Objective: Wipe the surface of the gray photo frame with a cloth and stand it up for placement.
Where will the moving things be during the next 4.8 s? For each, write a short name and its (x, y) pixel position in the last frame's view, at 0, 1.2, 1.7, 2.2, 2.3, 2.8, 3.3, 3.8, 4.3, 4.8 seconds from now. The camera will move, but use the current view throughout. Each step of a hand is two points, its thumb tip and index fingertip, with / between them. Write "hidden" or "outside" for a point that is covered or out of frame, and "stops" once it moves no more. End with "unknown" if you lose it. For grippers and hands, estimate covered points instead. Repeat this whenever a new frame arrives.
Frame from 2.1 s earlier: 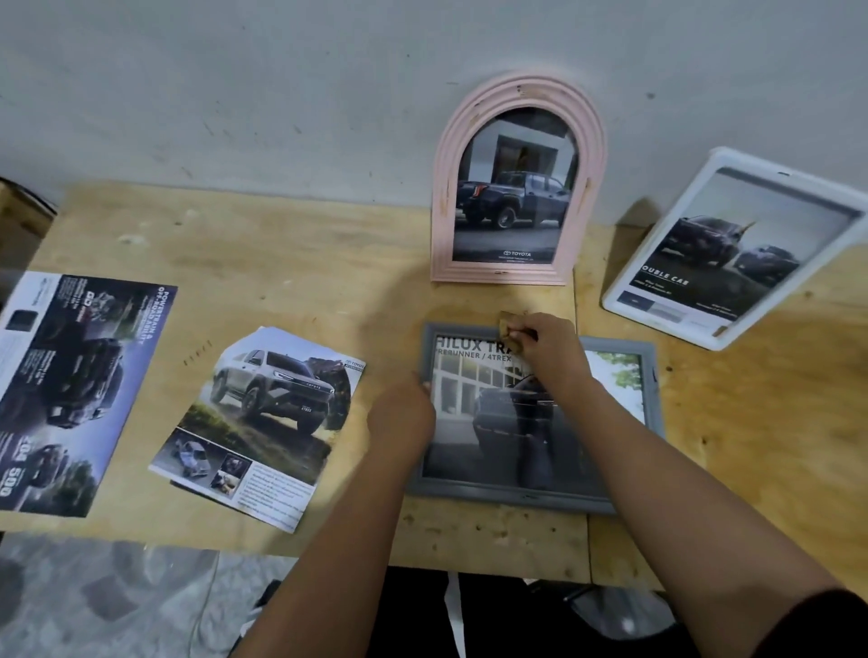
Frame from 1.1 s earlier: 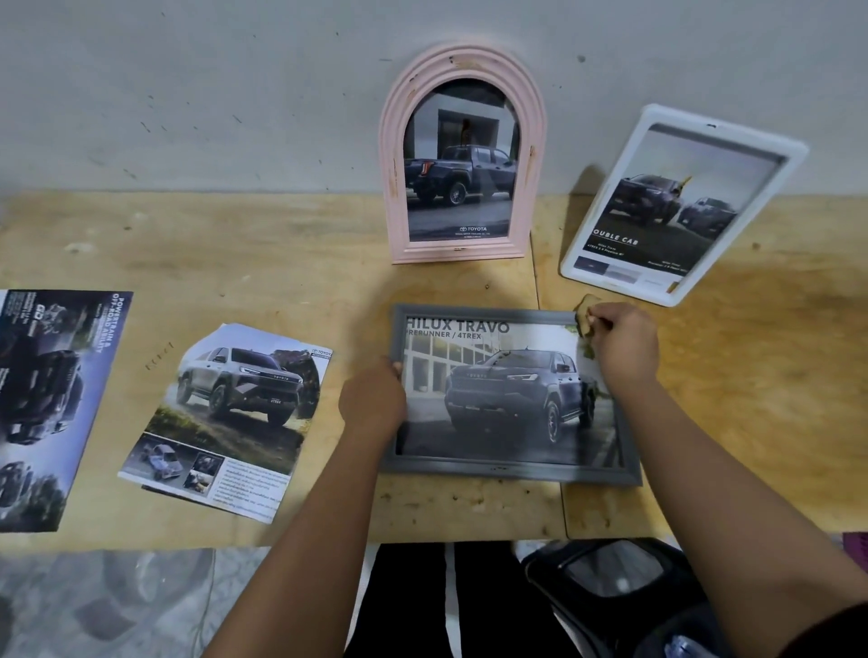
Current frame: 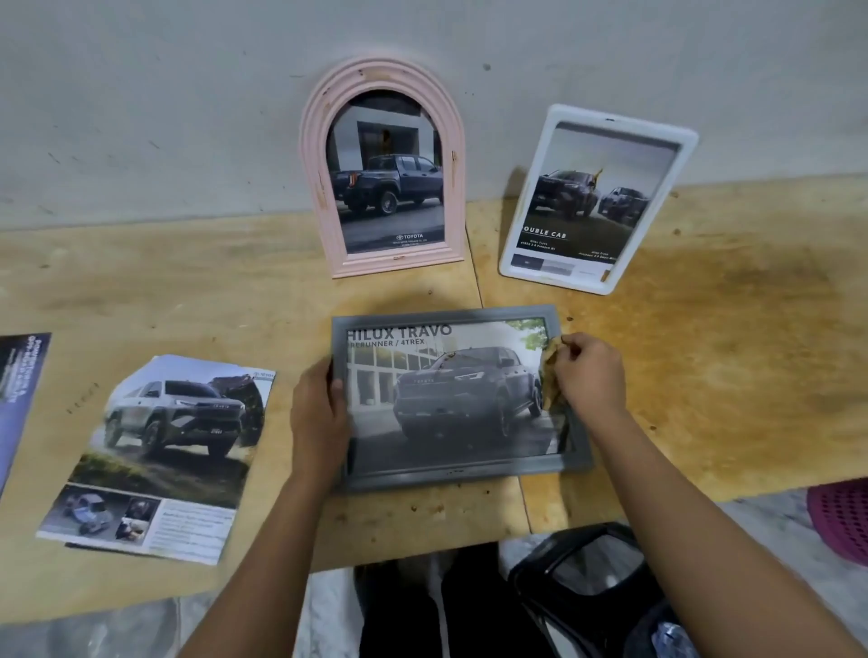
tan cloth: (551, 373) (569, 450) (564, 463) (554, 462) (553, 463) (492, 464) (460, 466) (431, 470) (361, 483) (512, 418)
left hand: (336, 380)/(334, 361) (336, 387)/(327, 353) (336, 387)/(328, 352) (336, 435)/(321, 392) (336, 435)/(321, 392) (336, 434)/(321, 390) (337, 430)/(321, 390) (335, 434)/(324, 391) (342, 435)/(327, 388) (355, 410)/(323, 378)
right hand: (567, 345)/(561, 339) (590, 434)/(598, 428) (590, 451)/(600, 441) (568, 458)/(587, 437) (566, 463)/(581, 441) (478, 482)/(481, 458) (448, 501)/(435, 474) (414, 525)/(399, 497) (361, 535)/(339, 505) (513, 407)/(513, 381)

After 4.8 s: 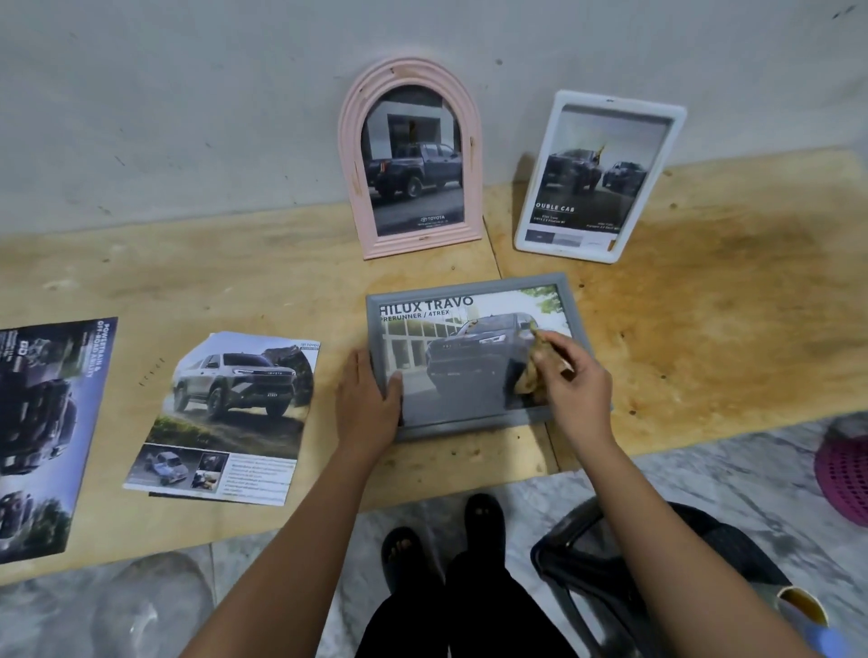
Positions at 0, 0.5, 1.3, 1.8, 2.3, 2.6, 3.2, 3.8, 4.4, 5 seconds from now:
tan cloth: (538, 364) (522, 318) (465, 313) (452, 328) (459, 350) (467, 361) (505, 376) (471, 301) (499, 371) (519, 326)
right hand: (539, 354)/(537, 332) (516, 334)/(510, 315) (469, 333)/(446, 312) (455, 359)/(436, 340) (471, 382)/(446, 367) (482, 388)/(457, 381) (516, 385)/(501, 390) (485, 305)/(469, 304) (501, 366)/(492, 365) (525, 324)/(518, 326)

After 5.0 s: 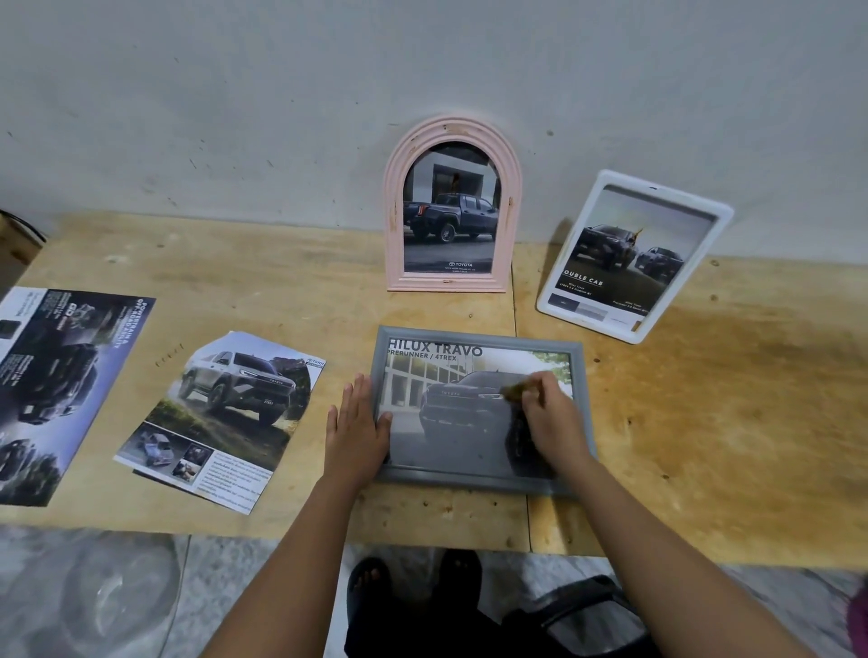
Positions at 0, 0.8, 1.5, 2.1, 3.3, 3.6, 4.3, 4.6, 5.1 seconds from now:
gray photo frame: (480, 408) (480, 408) (480, 408) (478, 414) (221, 218) (241, 206) (265, 198) (257, 195) (256, 190)
tan cloth: (518, 391) (426, 396) (637, 416) (652, 441) stops
left hand: (383, 409)/(362, 372) (381, 409)/(363, 372) (386, 412)/(368, 377) (372, 422)/(360, 405) (83, 226)/(96, 220) (114, 210)/(129, 207) (149, 200)/(163, 198) (144, 197)/(148, 186) (307, 147)/(314, 145)
right hand: (526, 389)/(520, 389) (432, 383)/(425, 379) (637, 437)/(638, 421) (573, 414)/(581, 434) (327, 210)/(325, 217) (336, 199)/(343, 204) (358, 202)/(367, 203) (346, 210)/(365, 186) (473, 262)/(476, 247)

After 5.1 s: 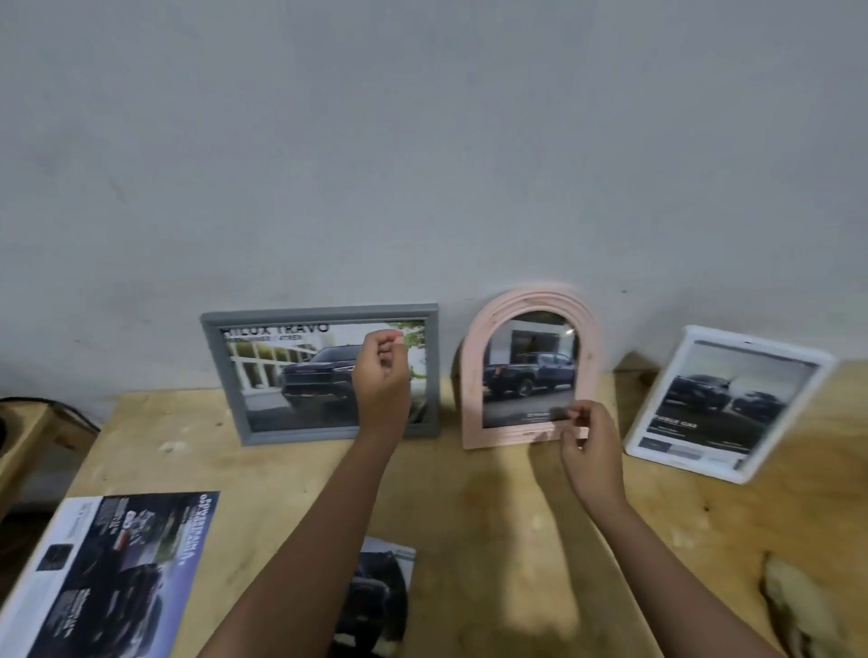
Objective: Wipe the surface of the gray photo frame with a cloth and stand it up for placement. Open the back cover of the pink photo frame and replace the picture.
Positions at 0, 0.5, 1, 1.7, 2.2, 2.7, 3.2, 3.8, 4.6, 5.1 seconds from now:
pink arched photo frame: (529, 368) (530, 366) (575, 412) (541, 531) (543, 541) (548, 549) stops
brown arched backing board: hidden hidden hidden (545, 535) (547, 545) (548, 552) (548, 552) (553, 558) stops
arched picture of dark pickup truck: (529, 370) (530, 369) (573, 418) hidden hidden hidden hidden hidden hidden hidden
left hand: (397, 341)/(403, 339) (466, 322)/(470, 322) (497, 349)/(504, 354) (466, 463)/(469, 456) (460, 487)/(467, 476) (445, 577)/(443, 568) (456, 605)/(462, 598) (445, 601)/(455, 597) stops
right hand: (567, 427)/(567, 410) (582, 402)/(575, 384) (639, 457)/(639, 461) (610, 620)/(604, 608) (591, 631)/(596, 617) (509, 553)/(494, 535) (482, 553)/(441, 534) (458, 536)/(426, 535) (504, 570)/(438, 545) (503, 565)/(444, 543)

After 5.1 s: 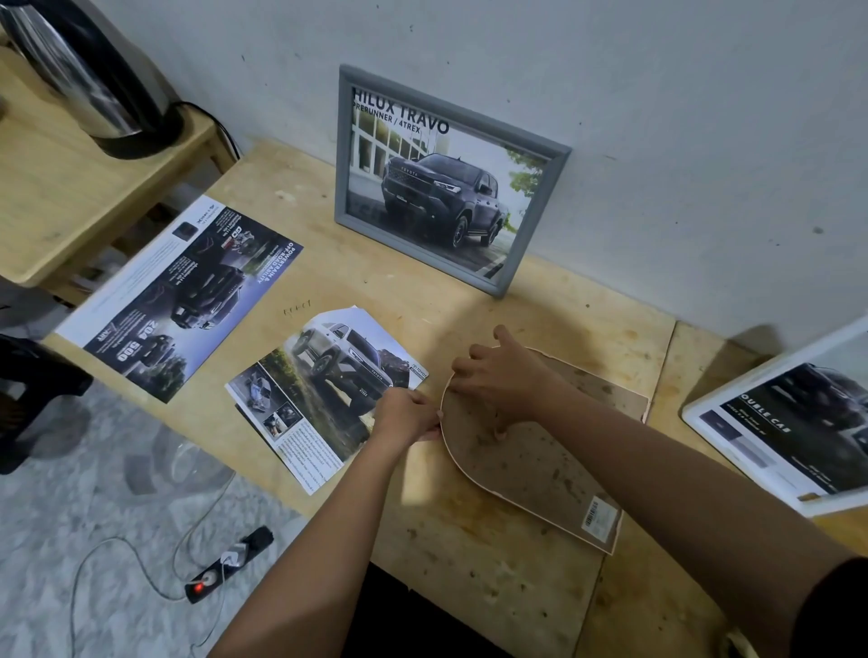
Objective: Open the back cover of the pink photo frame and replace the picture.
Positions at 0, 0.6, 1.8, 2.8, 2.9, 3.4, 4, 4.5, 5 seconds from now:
brown arched backing board: (545, 445) (548, 448) (600, 411) outside outside outside stops
arched picture of dark pickup truck: hidden hidden (513, 426) (513, 426) (513, 426) (513, 426) (543, 444) (585, 455) (541, 382)
left hand: (433, 420)/(438, 420) (433, 425)/(442, 418) (446, 409)/(442, 417) (443, 434)/(449, 406) (444, 434)/(450, 407) (452, 445)/(450, 419) (453, 450)/(446, 431) (456, 453)/(448, 410) (449, 407)/(478, 397)
right hand: (494, 425)/(455, 380) (468, 401)/(438, 372) (647, 293)/(673, 309) outside outside (816, 653)/outside (596, 495)/(619, 497) (655, 495)/(662, 501) (564, 445)/(586, 440)

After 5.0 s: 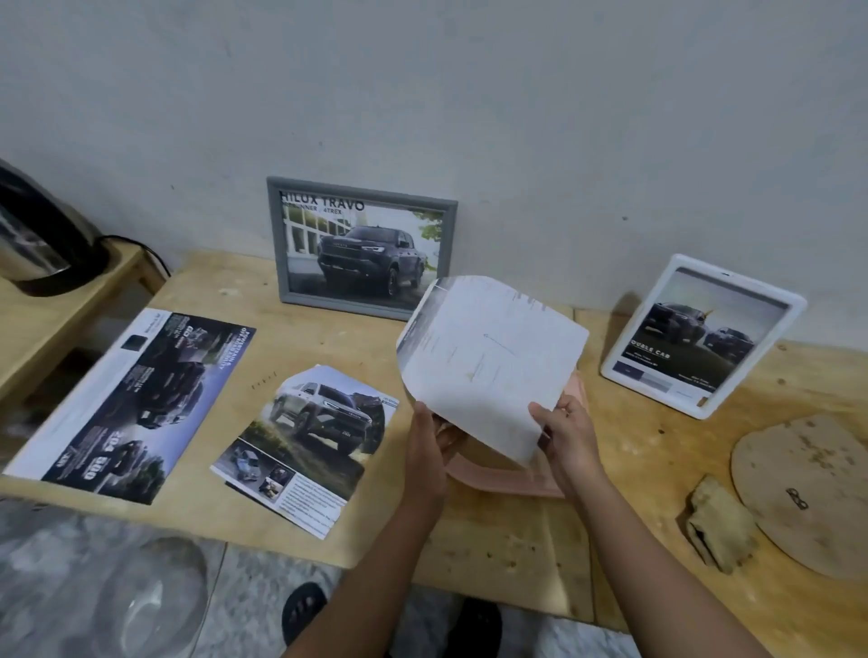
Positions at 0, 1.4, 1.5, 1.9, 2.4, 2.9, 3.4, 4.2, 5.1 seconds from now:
arched picture of dark pickup truck: (490, 364) (163, 406) (164, 406) (145, 408) stops
arched picture of silver pickup truck: (311, 448) (311, 448) (311, 448) (311, 448) (305, 447) (289, 417) (455, 329) (520, 430) (511, 424)
left hand: (428, 398)/(447, 388) (91, 409)/(76, 391) (95, 414)/(74, 393) (160, 372)/(163, 352) (278, 414)/(262, 409) (248, 377)/(252, 373) (430, 306)/(424, 299) (455, 422)/(450, 395) (482, 436)/(489, 404)
right hand: (522, 405)/(536, 397) (188, 426)/(181, 431) (187, 426)/(177, 432) (308, 370)/(302, 380) (343, 454)/(359, 457) (347, 413)/(345, 420) (487, 347)/(478, 328) (510, 484)/(498, 447) (518, 451)/(522, 424)

